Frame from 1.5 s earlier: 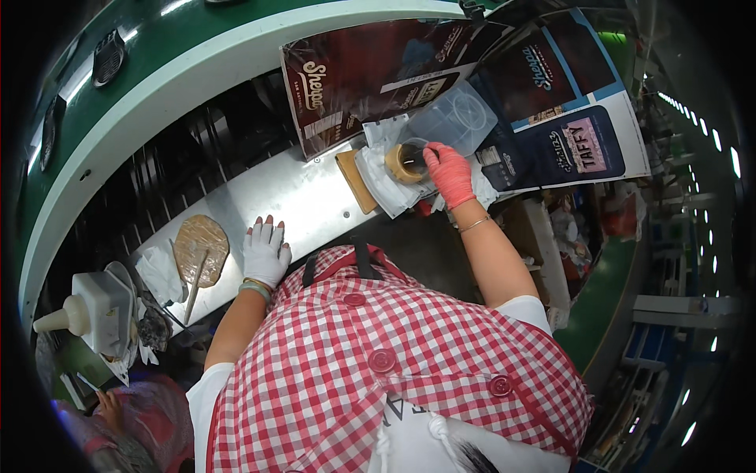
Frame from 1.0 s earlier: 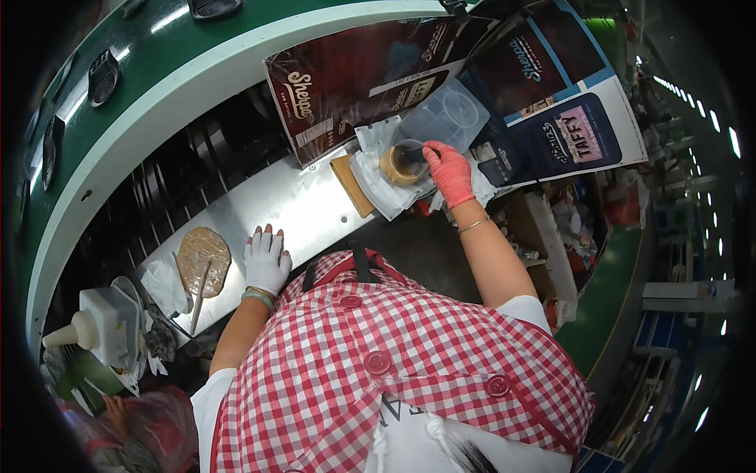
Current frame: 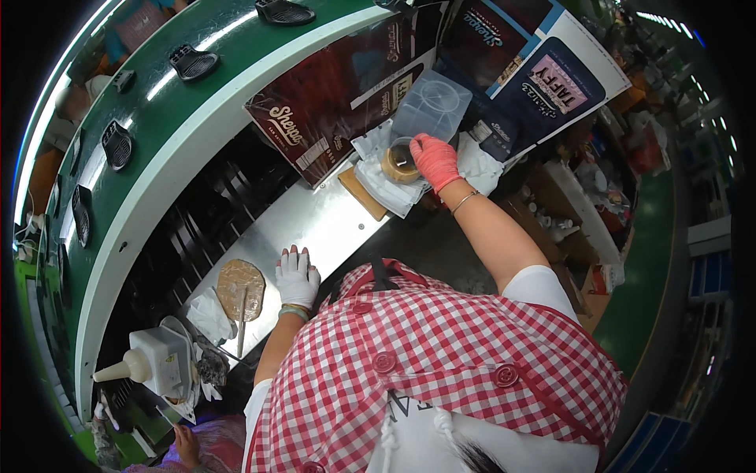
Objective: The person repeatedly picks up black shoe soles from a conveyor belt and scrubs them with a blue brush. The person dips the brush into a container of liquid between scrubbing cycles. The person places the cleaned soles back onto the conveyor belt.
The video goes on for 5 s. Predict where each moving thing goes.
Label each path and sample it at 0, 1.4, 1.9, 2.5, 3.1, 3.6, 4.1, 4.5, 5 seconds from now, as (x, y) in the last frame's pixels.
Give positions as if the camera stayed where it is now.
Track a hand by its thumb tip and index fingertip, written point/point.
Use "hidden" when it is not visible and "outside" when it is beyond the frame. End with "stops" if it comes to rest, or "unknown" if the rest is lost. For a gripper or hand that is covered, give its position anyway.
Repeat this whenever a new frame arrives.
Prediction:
black shoe sole: (63, 264) (63, 264) (63, 264) (63, 264) (63, 264) (63, 264) (64, 260) (57, 266) (163, 251)

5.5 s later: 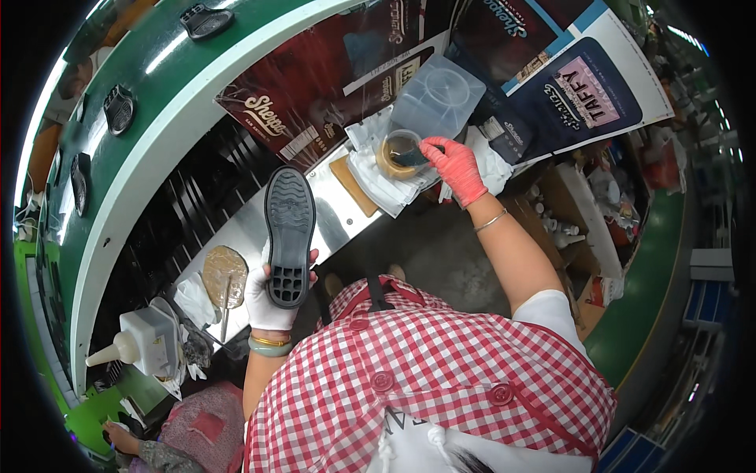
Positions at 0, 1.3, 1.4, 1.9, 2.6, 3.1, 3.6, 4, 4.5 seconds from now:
blue brush: (415, 155) (341, 223) (343, 226) (340, 251) (330, 274) (321, 283) (328, 278) (361, 260) (353, 185)
black shoe sole: (289, 236) (313, 233) (312, 230) (303, 222) (343, 246) (361, 270) (361, 278) (352, 275) (306, 265)
left hand: (265, 265)/(289, 238) (259, 272)/(302, 230) (258, 269)/(301, 229) (255, 261)/(289, 215) (275, 243)/(337, 223) (289, 236)/(355, 241) (290, 236)/(353, 253) (285, 235)/(346, 253) (269, 278)/(299, 261)
right hand: (425, 145)/(423, 144) (357, 193)/(346, 197) (356, 199)/(347, 202) (351, 225)/(343, 227) (333, 244)/(332, 251) (308, 255)/(316, 267) (319, 246)/(324, 259) (365, 224)/(364, 236) (385, 155)/(371, 160)

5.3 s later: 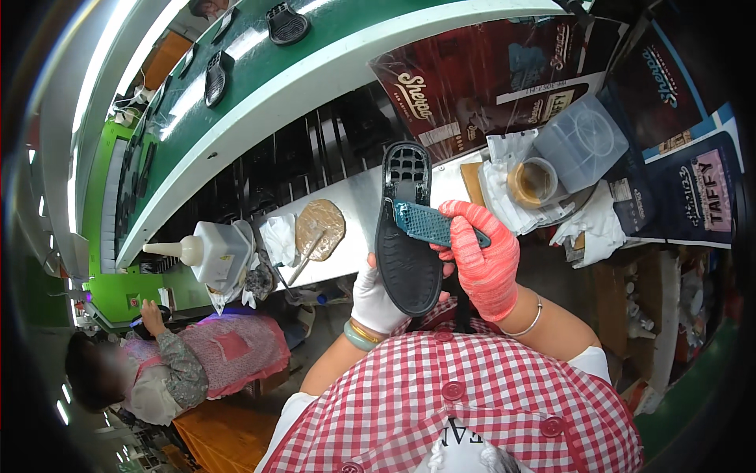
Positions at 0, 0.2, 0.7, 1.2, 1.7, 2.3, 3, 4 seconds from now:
blue brush: (432, 225) (425, 235) (422, 255) (438, 230) (427, 251) (425, 274) (418, 277) (419, 280)
black shoe sole: (408, 228) (408, 225) (402, 218) (402, 217) (405, 216) (402, 220) (427, 245) (431, 279)
left hand: (366, 254)/(419, 233) (364, 254)/(414, 225) (360, 244)/(408, 220) (355, 242)/(413, 220) (353, 241)/(417, 224) (352, 236)/(407, 218) (374, 232)/(426, 233) (408, 255)/(433, 267)
right hand: (455, 222)/(444, 211) (447, 234)/(439, 223) (440, 253)/(432, 244) (465, 224)/(448, 215) (453, 237)/(437, 233) (447, 264)/(434, 257) (434, 251)/(422, 257) (422, 253)/(419, 264)

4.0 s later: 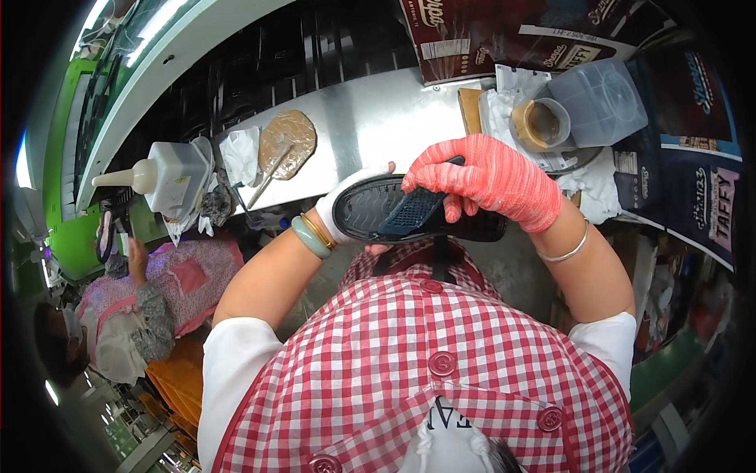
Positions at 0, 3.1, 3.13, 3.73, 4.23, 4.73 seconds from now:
blue brush: (413, 209) (451, 142) (452, 145) (478, 146) (411, 136) (375, 142)
black shoe sole: hidden (115, 73) (117, 69) (99, 70) (364, 131) (360, 138)
left hand: (392, 178)/(419, 196) (115, 80)/(111, 90) (117, 79)/(113, 88) (108, 96)/(114, 84) (365, 169)/(343, 154) (344, 171)/(322, 152)
right hand: (423, 175)/(413, 189) (495, 159)/(480, 151) (494, 162)/(480, 154) (529, 166)/(505, 157) (441, 137)/(433, 134) (390, 145)/(386, 142)

